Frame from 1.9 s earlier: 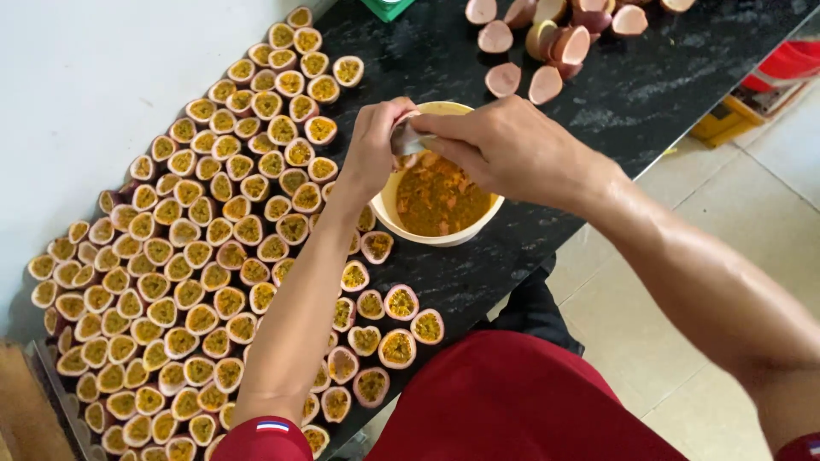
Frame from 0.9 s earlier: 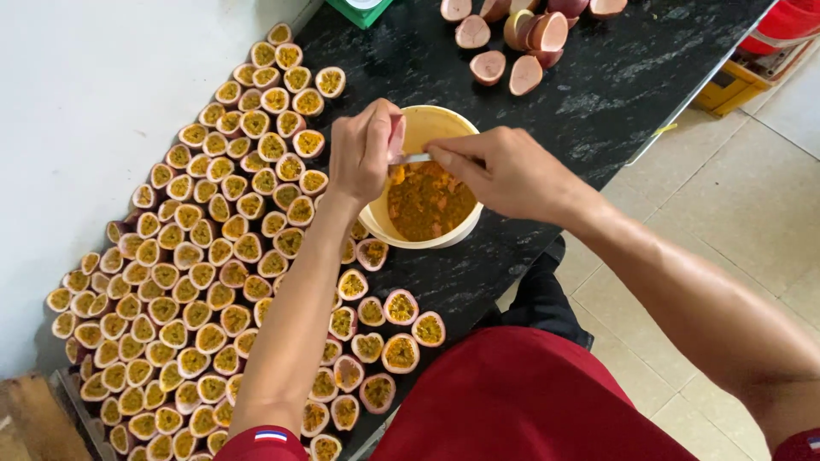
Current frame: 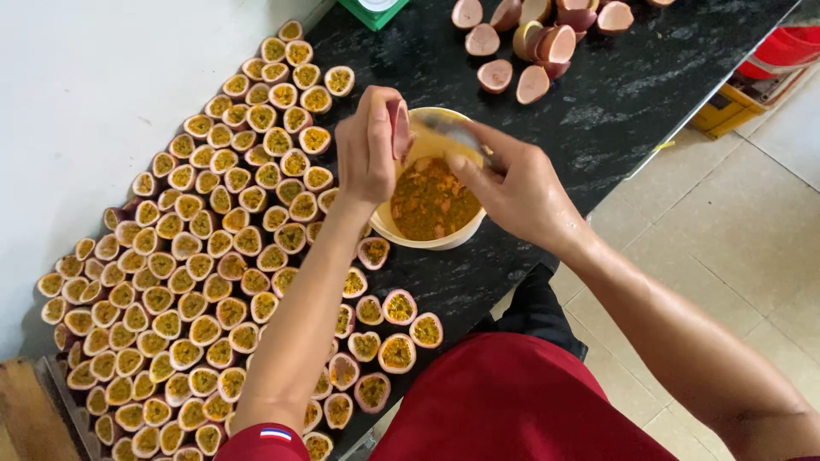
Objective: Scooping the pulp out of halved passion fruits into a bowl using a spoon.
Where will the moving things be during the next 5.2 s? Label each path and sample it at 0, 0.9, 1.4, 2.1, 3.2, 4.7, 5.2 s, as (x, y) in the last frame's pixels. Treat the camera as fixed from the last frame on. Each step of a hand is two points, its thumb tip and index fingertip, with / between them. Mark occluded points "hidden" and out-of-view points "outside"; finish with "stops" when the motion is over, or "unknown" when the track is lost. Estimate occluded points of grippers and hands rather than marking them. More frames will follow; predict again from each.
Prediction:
metal spoon: (451, 131) (432, 131) (426, 113) (554, 42) (388, 126) (392, 149) (421, 154)
purple passion fruit half: (400, 129) (327, 118) (345, 158) (527, 69) (488, 44) stops
purple passion fruit half: (373, 252) (373, 252) (373, 252) (365, 243) (348, 139) (383, 150) (399, 153)
left hand: (376, 103)/(402, 115) (300, 116)/(324, 104) (303, 127)/(339, 121) (382, 257)/(354, 228) (326, 113)/(370, 120) (365, 115)/(403, 136) (391, 117)/(410, 154)
right hand: (454, 166)/(454, 134) (436, 167)/(442, 165) (429, 157)/(441, 141) (542, 83)/(560, 98) (420, 150)/(414, 114) (421, 157)/(406, 132) (446, 167)/(426, 142)

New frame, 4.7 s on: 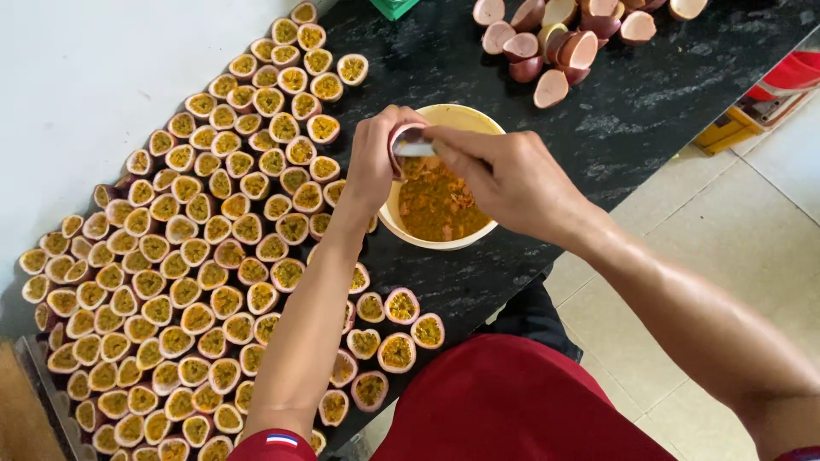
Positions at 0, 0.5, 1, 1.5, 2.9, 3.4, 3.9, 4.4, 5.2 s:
metal spoon: (415, 146) (443, 153) (435, 162) (441, 177) (441, 128) (441, 78) (557, 91) (543, 54) (459, 95)
purple passion fruit half: (406, 146) (421, 150) (426, 144) (422, 139) (340, 119) (419, 133) (535, 122) (521, 64) (528, 66)
yellowish passion fruit half: (357, 219) (357, 219) (357, 219) (357, 219) (357, 219) (357, 219) (366, 216) (319, 189) (374, 105)
left hand: (387, 109)/(423, 133) (413, 112)/(428, 152) (406, 109)/(430, 137) (400, 109)/(425, 124) (275, 112)/(325, 89) (339, 119)/(379, 116) (359, 239)/(358, 197) (342, 212)/(312, 166) (326, 87)/(408, 72)
right hand: (445, 156)/(430, 129) (469, 167)/(449, 140) (458, 169)/(447, 162) (468, 183)/(453, 170) (446, 158)/(455, 156) (439, 127)/(448, 124) (552, 119)/(565, 120) (535, 80)/(534, 94) (461, 129)/(456, 116)

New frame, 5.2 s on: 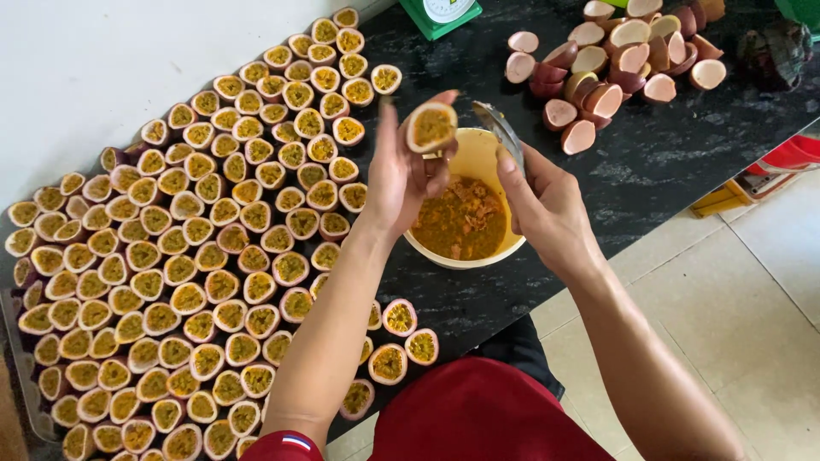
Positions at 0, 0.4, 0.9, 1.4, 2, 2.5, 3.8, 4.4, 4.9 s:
metal spoon: (500, 131) (486, 133) (476, 132) (474, 118) (473, 112) (465, 129) (465, 172) (462, 188) (470, 185)
yellowish passion fruit half: (430, 128) (421, 121) (417, 126) (461, 150) (439, 139) (439, 135) (452, 166) (463, 166) (459, 165)
left hand: (379, 103)/(455, 102) (379, 100)/(434, 110) (376, 86)/(437, 116) (419, 95)/(476, 119) (402, 94)/(458, 132) (415, 100)/(452, 118) (443, 135)/(453, 160) (451, 138)/(457, 154) (443, 142)/(448, 150)
right hand: (499, 162)/(491, 149) (500, 165)/(486, 152) (500, 160)/(494, 134) (442, 189)/(461, 129) (459, 172)/(485, 91) (489, 148)/(486, 124) (483, 192)/(471, 166) (488, 192)/(477, 196) (495, 194)/(487, 182)

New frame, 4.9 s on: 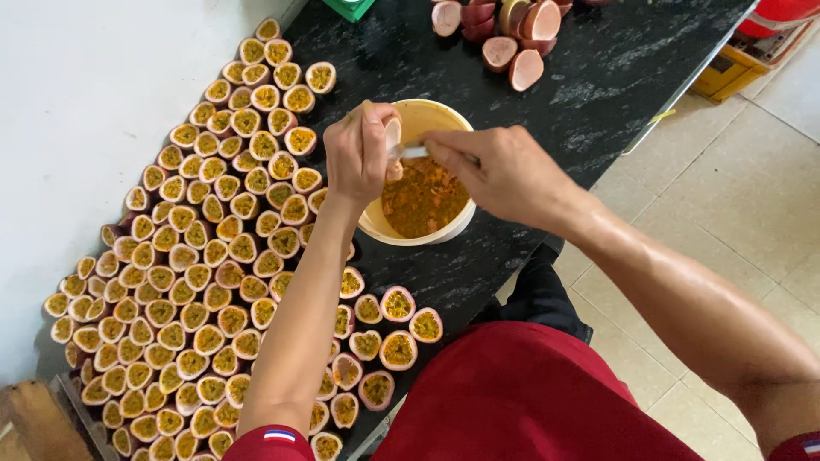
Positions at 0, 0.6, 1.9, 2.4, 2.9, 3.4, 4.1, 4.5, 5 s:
metal spoon: (411, 152) (426, 99) (378, 160) (435, 139) (426, 58) (556, 11) (497, 41) (408, 104) (391, 125)
yellowish passion fruit half: (391, 136) (388, 126) (358, 84) (342, 71) (411, 110) (531, 40) (449, 48) stops
yellowish passion fruit half: (312, 196) (312, 196) (312, 196) (312, 196) (312, 196) (312, 196) (305, 181) (237, 157) (310, 128)
left hand: (373, 116)/(389, 120) (385, 112)/(384, 97) (307, 74)/(360, 72) (286, 57)/(331, 55) (291, 105)/(331, 90) (358, 208)/(328, 180) (348, 195)/(312, 168) (255, 146)/(290, 117) (293, 81)/(369, 107)
right hand: (437, 155)/(432, 143) (419, 145)/(411, 145) (414, 175)/(391, 131) (464, 154)/(443, 132) (427, 108)/(430, 112) (545, 45)/(556, 49) (498, 69)/(503, 71) (441, 116)/(432, 94) (428, 148)/(414, 95)

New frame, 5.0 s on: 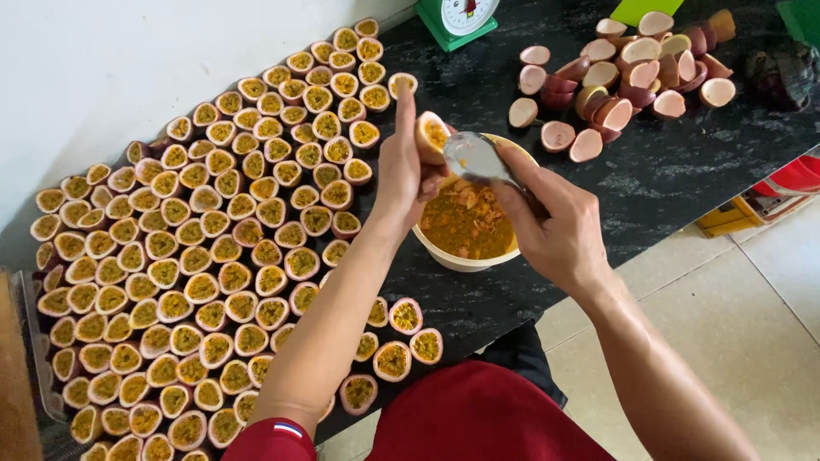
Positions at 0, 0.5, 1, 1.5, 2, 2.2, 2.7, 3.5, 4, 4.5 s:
metal spoon: (477, 159) (482, 157) (460, 140) (463, 176) (473, 196) (472, 185) (468, 201) (479, 160) (476, 166) (469, 143)
yellowish passion fruit half: (433, 136) (441, 143) (441, 143) (458, 176) (467, 187) (462, 184) (468, 181) (460, 174) (441, 150) (450, 184)
left hand: (398, 95)/(451, 138) (416, 103)/(459, 147) (417, 112)/(449, 123) (454, 139)/(462, 178) (457, 157)/(448, 183) (459, 160)/(450, 177) (458, 162)/(450, 176) (437, 148)/(457, 162) (420, 137)/(432, 137) (427, 152)/(454, 144)
right hand: (502, 188)/(505, 141) (502, 184)/(505, 141) (485, 166)/(483, 135) (484, 177)/(472, 154) (488, 211)/(471, 197) (481, 207)/(470, 181) (490, 203)/(478, 195) (476, 195)/(468, 188) (470, 201)/(464, 209) (462, 182)/(467, 177)

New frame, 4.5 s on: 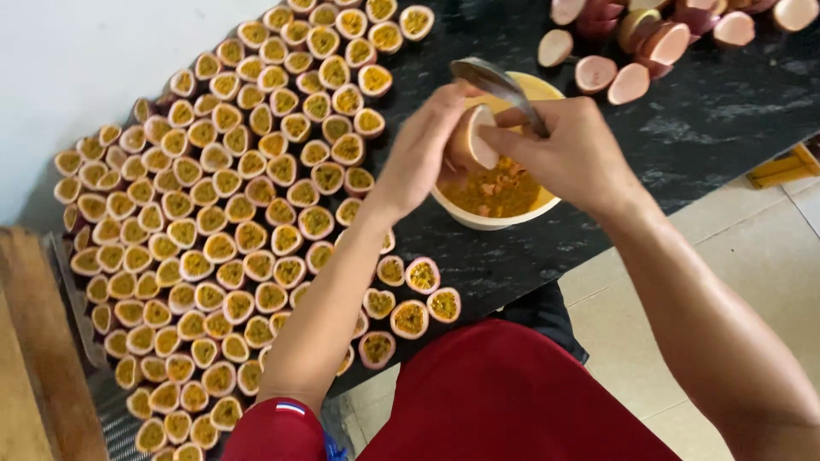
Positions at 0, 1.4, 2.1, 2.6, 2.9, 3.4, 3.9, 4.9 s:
metal spoon: (497, 87) (547, 72) (496, 75) (490, 116) (492, 123) (496, 124) (506, 132) (523, 107)
yellowish passion fruit half: (474, 138) (600, 92) stops
passion fruit half: hidden (449, 102) (471, 85) (477, 113) (479, 119) (479, 118) (485, 111) (456, 95)
left hand: (445, 102)/(480, 89) (405, 43)/(483, 77) (452, 43)/(480, 76) (474, 79)/(483, 110) (480, 87)/(479, 126) (478, 86)/(472, 130) (479, 79)/(474, 117) (429, 60)/(446, 80)
right hand: (488, 135)/(495, 129) (546, 116)/(567, 113) (530, 106)/(528, 62) (521, 122)/(510, 89) (513, 140)/(503, 117) (516, 150)/(504, 107) (532, 149)/(520, 137) (511, 150)/(512, 143)

